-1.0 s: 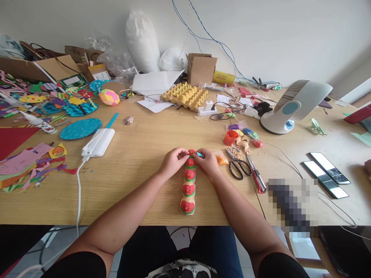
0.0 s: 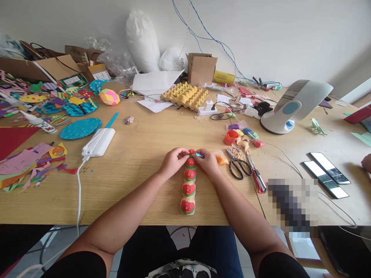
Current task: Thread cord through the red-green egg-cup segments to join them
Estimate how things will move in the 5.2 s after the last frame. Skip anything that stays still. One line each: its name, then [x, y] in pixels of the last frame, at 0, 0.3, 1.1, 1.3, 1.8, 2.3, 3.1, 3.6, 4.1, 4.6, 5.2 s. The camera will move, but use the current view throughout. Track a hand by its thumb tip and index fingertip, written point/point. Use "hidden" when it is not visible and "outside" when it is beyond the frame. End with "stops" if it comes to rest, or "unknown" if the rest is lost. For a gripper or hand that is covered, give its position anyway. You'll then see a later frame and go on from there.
thin blue plastic tool: [200, 155] [200, 155] [201, 154] [200, 154] [199, 154] [199, 154] [199, 154] [210, 153] [211, 152] [208, 154] [214, 151]
right hand: [193, 155]/[194, 156] [193, 155]/[195, 156] [197, 154]/[196, 152] [196, 154]/[195, 153] [195, 155]/[194, 153] [193, 154]/[196, 153] [195, 153]/[196, 154] [212, 142]/[210, 142] [205, 143]/[200, 140] [203, 147]/[194, 142] [216, 141]/[213, 143]

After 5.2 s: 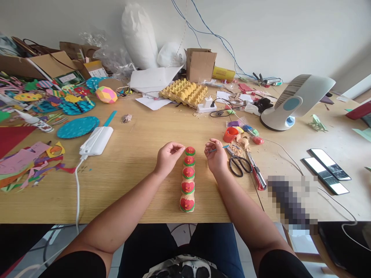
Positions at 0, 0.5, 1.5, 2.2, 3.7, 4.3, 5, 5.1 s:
thin blue plastic tool: [214, 148] [216, 146] [207, 152] [248, 141] [212, 161] [209, 162] [204, 165] [207, 163]
small bag of orange clay: [222, 156] [222, 156] [222, 156] [222, 156] [201, 167] [201, 162] stops
left hand: [185, 148]/[182, 147] [180, 145]/[180, 143] [190, 158]/[190, 149] [185, 148]/[182, 144] [194, 158]/[196, 157] [194, 158]/[194, 157] [195, 159]/[196, 159] [195, 159]/[196, 160]
right hand: [216, 139]/[212, 141] [209, 140]/[205, 141] [193, 155]/[195, 156] [243, 140]/[242, 142] [203, 161]/[202, 168] [198, 160]/[202, 165] [196, 160]/[195, 160] [197, 159]/[196, 161]

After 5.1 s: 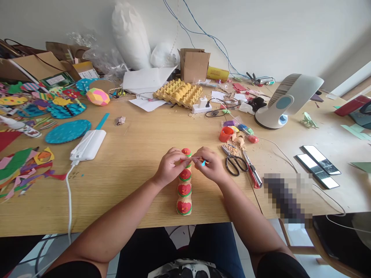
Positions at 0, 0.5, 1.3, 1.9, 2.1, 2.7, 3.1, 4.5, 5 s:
thin blue plastic tool: [203, 164] [203, 164] [201, 167] [203, 166] [203, 169] [224, 146] [235, 142] [212, 150] [241, 132]
small bag of orange clay: [196, 163] [195, 163] [194, 163] [196, 163] [196, 165] [213, 143] [219, 135] [215, 134] [215, 134]
left hand: [191, 160]/[192, 161] [190, 160]/[191, 159] [191, 160]/[190, 161] [189, 158]/[190, 159] [189, 159]/[190, 159] [175, 148]/[177, 144] [176, 148]/[178, 144] [167, 143]/[169, 140] [168, 143]/[169, 139]
right hand: [192, 160]/[192, 162] [192, 158]/[193, 162] [192, 160]/[192, 163] [195, 158]/[194, 161] [195, 159]/[193, 162] [217, 140]/[215, 143] [227, 137]/[226, 133] [208, 145]/[205, 145] [238, 133]/[238, 128]

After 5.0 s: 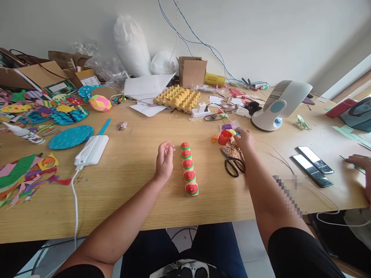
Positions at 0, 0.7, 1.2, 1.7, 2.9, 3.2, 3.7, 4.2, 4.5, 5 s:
thin blue plastic tool: [238, 134] [226, 148] [202, 170] [200, 170] [198, 176] [196, 177] [200, 172] [198, 179] [196, 181] [201, 159]
small bag of yellow clay: [233, 132] [210, 148] [192, 157] [193, 153] [193, 156] [194, 155] [194, 153] [193, 157] stops
left hand: [170, 147]/[171, 143] [179, 152]/[179, 149] [185, 158]/[193, 158] [189, 159]/[192, 160] [188, 165]/[190, 166] [188, 163]/[189, 164] [190, 164]/[191, 163] [187, 165]/[188, 168] [185, 162]/[185, 166] [185, 158]/[190, 161]
right hand: [236, 136]/[236, 131] [216, 142]/[215, 145] [197, 159]/[195, 159] [188, 169]/[192, 163] [192, 164]/[194, 170] [192, 163]/[193, 170] [193, 163]/[194, 167] [192, 166]/[195, 173] [191, 167]/[194, 174] [189, 172]/[193, 148]

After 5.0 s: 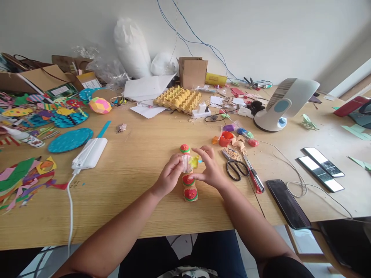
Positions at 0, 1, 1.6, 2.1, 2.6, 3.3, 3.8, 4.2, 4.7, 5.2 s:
thin blue plastic tool: [201, 162] [197, 173] [204, 164] [202, 165] [201, 165] [200, 161] [199, 164] [207, 152] [199, 158] [197, 159]
small bag of yellow clay: [191, 163] [193, 166] [194, 164] [194, 169] [193, 172] [193, 160] [193, 164] [206, 162] [217, 160] [217, 160]
small piece of yellow clay: hidden hidden hidden hidden hidden [175, 149] [185, 154] [175, 148] [171, 146] [171, 146]
left hand: [183, 161]/[188, 164] [188, 165]/[190, 164] [189, 165]/[191, 162] [190, 167]/[192, 164] [187, 164]/[187, 165] [185, 159]/[176, 149] [190, 165]/[185, 152] [179, 155]/[176, 149] [170, 149]/[172, 146] [171, 149]/[172, 146]
right hand: [187, 176]/[192, 150] [191, 169]/[191, 167] [190, 166]/[192, 167] [193, 163]/[194, 174] [190, 166]/[189, 175] [191, 160]/[192, 161] [190, 163]/[190, 167] [206, 153]/[203, 155] [196, 157]/[198, 166] [192, 158]/[194, 166]

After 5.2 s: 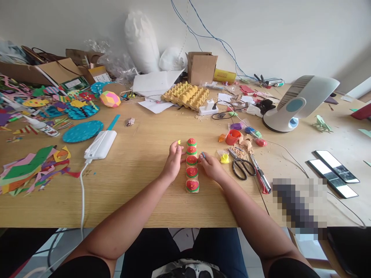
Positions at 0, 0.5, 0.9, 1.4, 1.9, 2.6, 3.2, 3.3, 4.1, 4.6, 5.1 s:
thin blue plastic tool: [203, 156] [210, 157] [209, 163] [217, 155] [210, 159] stops
small piece of yellow clay: [179, 142] [194, 151] [196, 154] [198, 157] [201, 161] [199, 161] [198, 161] [198, 161] hidden hidden hidden
left hand: [178, 145]/[179, 142] [172, 144]/[193, 151] [182, 154]/[198, 155] [178, 149]/[189, 151] [197, 162]/[198, 154] [197, 163]/[197, 162] stops
right hand: [199, 155]/[200, 163] [197, 158]/[198, 146] [199, 157]/[194, 153] [207, 148]/[207, 161] [202, 154]/[204, 167] [197, 162]/[196, 167] stops

